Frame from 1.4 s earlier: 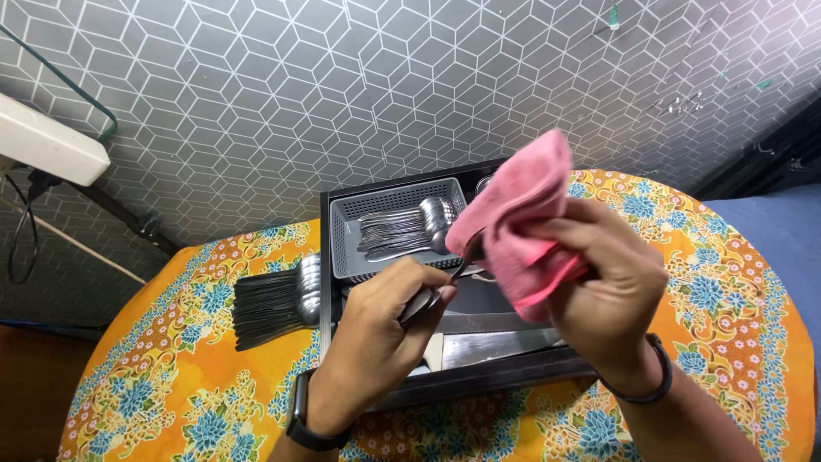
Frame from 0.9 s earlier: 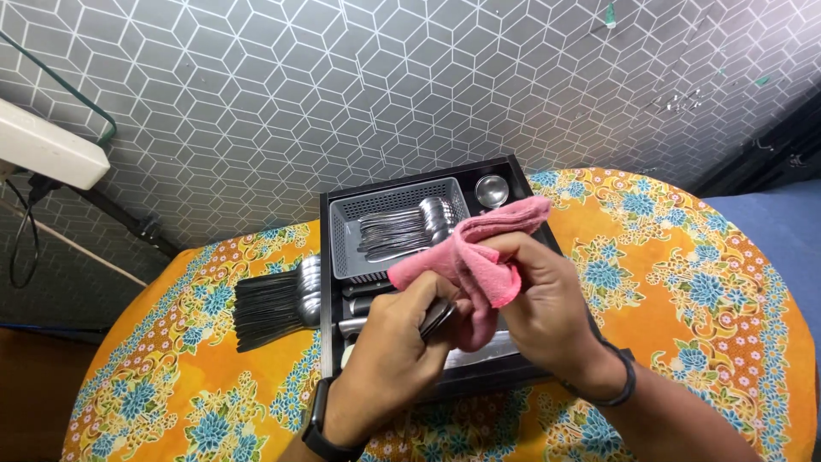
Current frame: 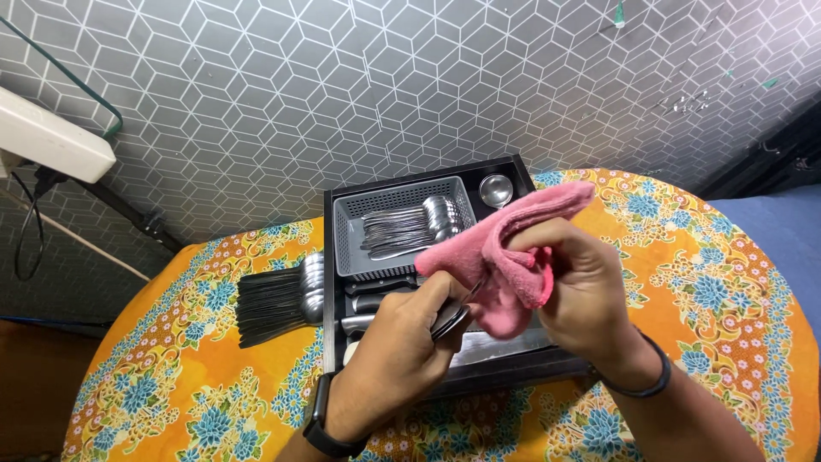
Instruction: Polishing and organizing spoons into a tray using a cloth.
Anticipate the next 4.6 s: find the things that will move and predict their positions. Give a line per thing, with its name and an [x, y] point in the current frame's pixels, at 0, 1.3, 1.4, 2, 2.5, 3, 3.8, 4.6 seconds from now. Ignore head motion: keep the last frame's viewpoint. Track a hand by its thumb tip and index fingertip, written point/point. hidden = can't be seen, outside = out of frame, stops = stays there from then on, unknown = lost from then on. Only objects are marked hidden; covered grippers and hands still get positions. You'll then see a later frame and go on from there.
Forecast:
pink cloth: [503, 257] [510, 259] [531, 241] [501, 255] [490, 253] [502, 253] [498, 249] [548, 220]
steel spoon: [475, 290] [465, 277] [477, 264] [501, 236] [502, 215] [512, 228] [506, 222] [528, 219]
bunch of steel spoons: [446, 321] [439, 325] [443, 322] [452, 333] [459, 337] [474, 350] [452, 334] [456, 306]
left hand: [445, 332]/[462, 312] [446, 309]/[445, 288] [448, 305]/[459, 270] [465, 331]/[470, 278] [468, 327]/[473, 273] [464, 315]/[485, 278] [432, 343]/[478, 266] [434, 323]/[478, 263]
right hand: [499, 266]/[512, 257] [519, 267]/[488, 267] [497, 260]/[494, 255] [510, 255]/[504, 244] [498, 253]/[481, 234] [508, 237]/[507, 219] [509, 235]/[519, 226] [558, 213]/[573, 214]

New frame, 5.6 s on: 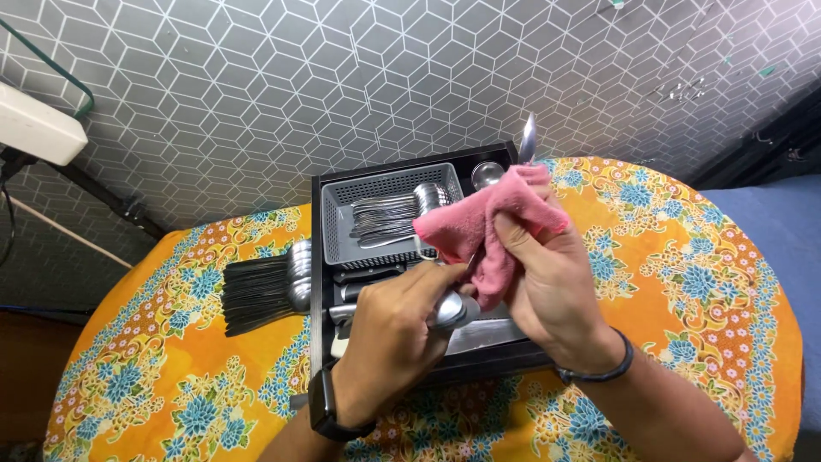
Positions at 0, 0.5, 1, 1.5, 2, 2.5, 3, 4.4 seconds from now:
pink cloth: [494, 231] [483, 237] [489, 244] [457, 322] [452, 310] [472, 347] [566, 234] [564, 188]
steel spoon: [503, 205] [501, 202] [497, 199] [417, 268] [406, 265] [395, 279] [353, 246] [421, 241]
bunch of steel spoons: [450, 311] [450, 310] [450, 311] [381, 282] [375, 292] [373, 303] [317, 283] [409, 237]
left hand: [451, 309]/[468, 270] [441, 316]/[453, 293] [466, 301]/[453, 299] [434, 270]/[428, 271] [419, 258]/[412, 269] [432, 298]/[426, 303] [364, 258]/[364, 254] [403, 237]/[425, 235]
right hand: [501, 217]/[510, 211] [493, 225]/[500, 219] [495, 242]/[514, 232] [457, 306]/[470, 316] [442, 302]/[462, 327] [464, 313]/[477, 339] [589, 233]/[561, 214] [581, 174]/[573, 171]

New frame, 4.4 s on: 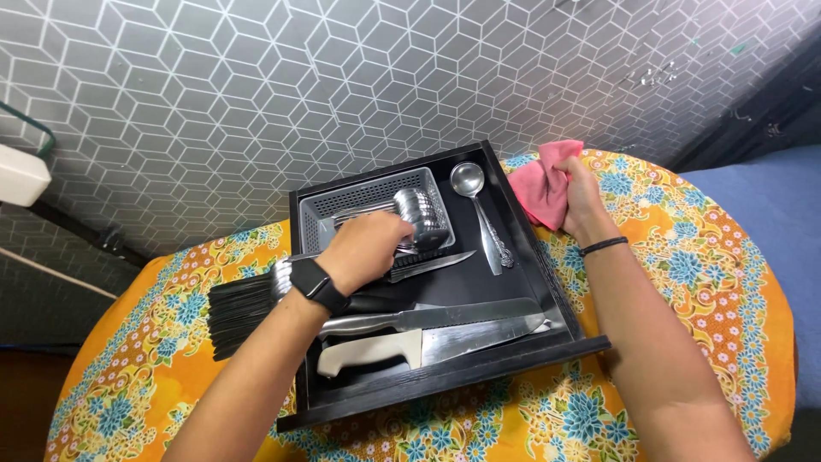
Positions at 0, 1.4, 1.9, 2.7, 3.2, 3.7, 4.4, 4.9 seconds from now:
pink cloth: [544, 185] [543, 186] [543, 187] [542, 187] [547, 177] [462, 238] [496, 252] [446, 228]
steel spoon: [400, 249] hidden hidden [390, 242] [382, 247] [364, 258] stops
steel spoon: hidden hidden hidden hidden hidden [404, 274] [422, 287] [422, 290]
bunch of steel spoons: [387, 246] [360, 236] [360, 236] [361, 238] [371, 238] [381, 292] [369, 320] [393, 330]
left hand: [382, 246]/[404, 243] [384, 239]/[395, 230] [381, 224]/[389, 220] [386, 241]/[393, 226] [399, 246]/[402, 211] [398, 294]/[406, 286] [400, 295]/[427, 308] [423, 314]/[415, 311]
right hand: [559, 169]/[552, 167] [560, 174]/[556, 174] [557, 174]/[555, 171] [555, 173]/[555, 170] [565, 160]/[557, 159] [510, 298]/[450, 287] [506, 264]/[507, 269] [468, 244]/[442, 229]

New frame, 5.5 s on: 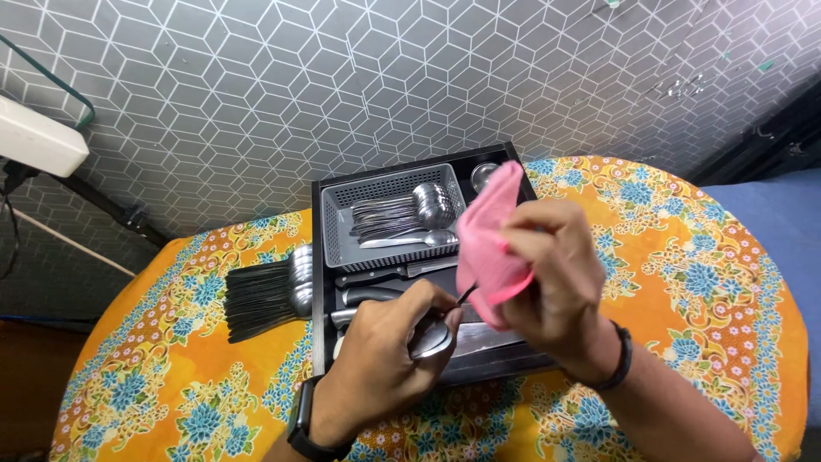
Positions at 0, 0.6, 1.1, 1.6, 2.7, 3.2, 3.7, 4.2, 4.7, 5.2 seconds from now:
pink cloth: [490, 246] [461, 240] [472, 248] [477, 253] [502, 235] [505, 242] [495, 255] [502, 241] [505, 263] [505, 262]
steel spoon: [464, 296] [445, 292] [454, 297] [451, 299] [478, 301] [478, 303] [473, 303] [468, 297] [469, 289] [471, 286]
bunch of steel spoons: [428, 338] [421, 329] [423, 334] [421, 339] [436, 351] [438, 351] [439, 349] [416, 341] [423, 330] [427, 329]
left hand: [459, 321]/[450, 316] [447, 311]/[446, 304] [454, 311]/[449, 303] [450, 317]/[445, 308] [470, 324]/[465, 317] [456, 343]/[462, 323] [470, 338]/[455, 320] [463, 321]/[456, 320] [462, 314]/[451, 309] [462, 312]/[454, 305]
right hand: [505, 259]/[499, 241] [463, 271]/[465, 257] [466, 275]/[476, 258] [480, 282]/[476, 271] [518, 219]/[520, 212] [530, 230]/[524, 244] [515, 249]/[524, 260] [509, 248]/[519, 248] [523, 211]/[500, 195] [523, 214]/[512, 197]

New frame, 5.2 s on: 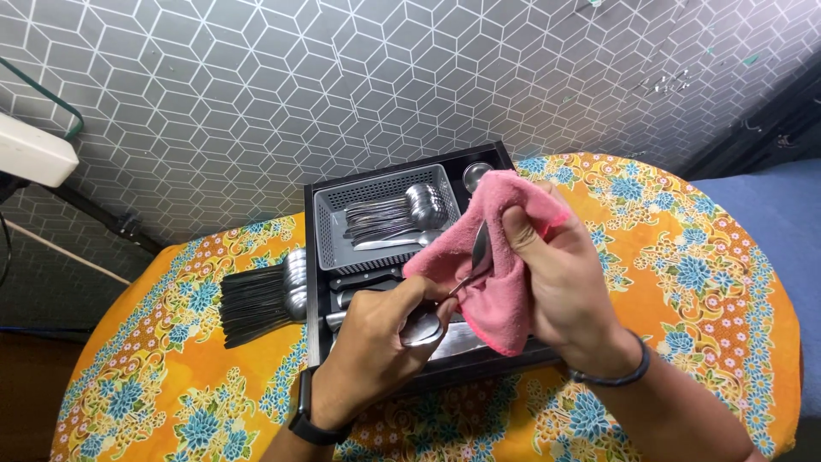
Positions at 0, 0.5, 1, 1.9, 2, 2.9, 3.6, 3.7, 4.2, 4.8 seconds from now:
pink cloth: [495, 259] [495, 259] [484, 257] [484, 265] [458, 269] [457, 264] [471, 264] [481, 265] [477, 264] [498, 209]
steel spoon: [462, 284] [461, 285] [456, 281] [455, 285] [438, 272] [444, 267] [443, 273] [451, 274] [450, 279] [417, 247]
bunch of steel spoons: [419, 327] [420, 329] [420, 323] [421, 330] [406, 321] [412, 313] [407, 317] [413, 321] [423, 323] [381, 283]
left hand: [453, 310]/[445, 303] [453, 313]/[442, 306] [450, 309]/[442, 302] [433, 332]/[441, 305] [436, 308]/[430, 290] [444, 297]/[434, 290] [439, 304]/[434, 288] [445, 307]/[438, 296] [440, 320]/[438, 299] [416, 263]/[408, 275]
right hand: [512, 212]/[502, 195] [513, 211]/[497, 193] [493, 226]/[490, 222] [487, 241]/[480, 226] [445, 292]/[464, 272] [459, 254]/[465, 259] [463, 248]/[478, 250] [485, 224]/[480, 213] [479, 220]/[467, 196] [526, 195]/[518, 173]

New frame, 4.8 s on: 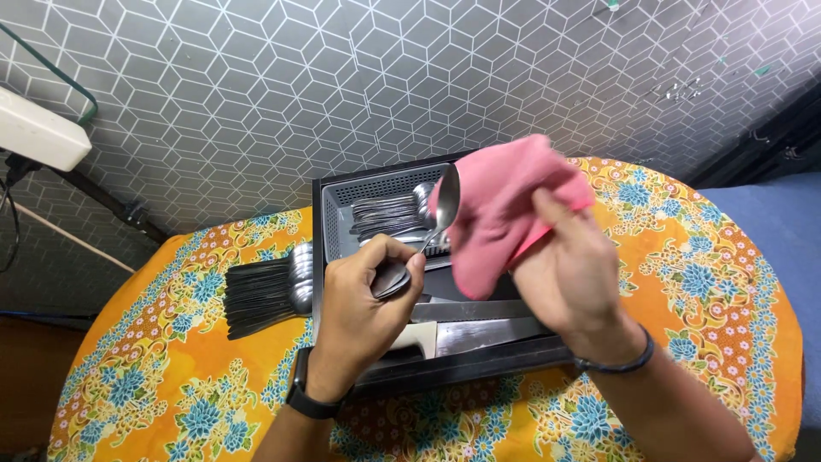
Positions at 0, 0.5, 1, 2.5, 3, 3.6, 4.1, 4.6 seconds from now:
pink cloth: [508, 208] [478, 241] [480, 239] [473, 239] [477, 244] [473, 236] [487, 237] [473, 231]
steel spoon: [426, 244] [461, 269] [460, 266] [463, 257] [480, 227] [475, 227] [493, 226] [486, 214]
bunch of steel spoons: [390, 280] [439, 310] [438, 310] [432, 305] [437, 314] [434, 310] [453, 338] [445, 308]
left hand: [425, 260]/[417, 272] [444, 313]/[449, 286] [442, 313]/[444, 284] [462, 291]/[451, 280] [452, 305]/[461, 269] [438, 285]/[447, 251] [457, 322]/[478, 268] [428, 326]/[461, 254]
right hand: [537, 194]/[529, 172] [488, 247]/[490, 233] [482, 248]/[483, 234] [469, 256]/[476, 240] [501, 215]/[485, 203] [490, 220]/[480, 196] [511, 212]/[510, 193] [488, 217]/[481, 204]

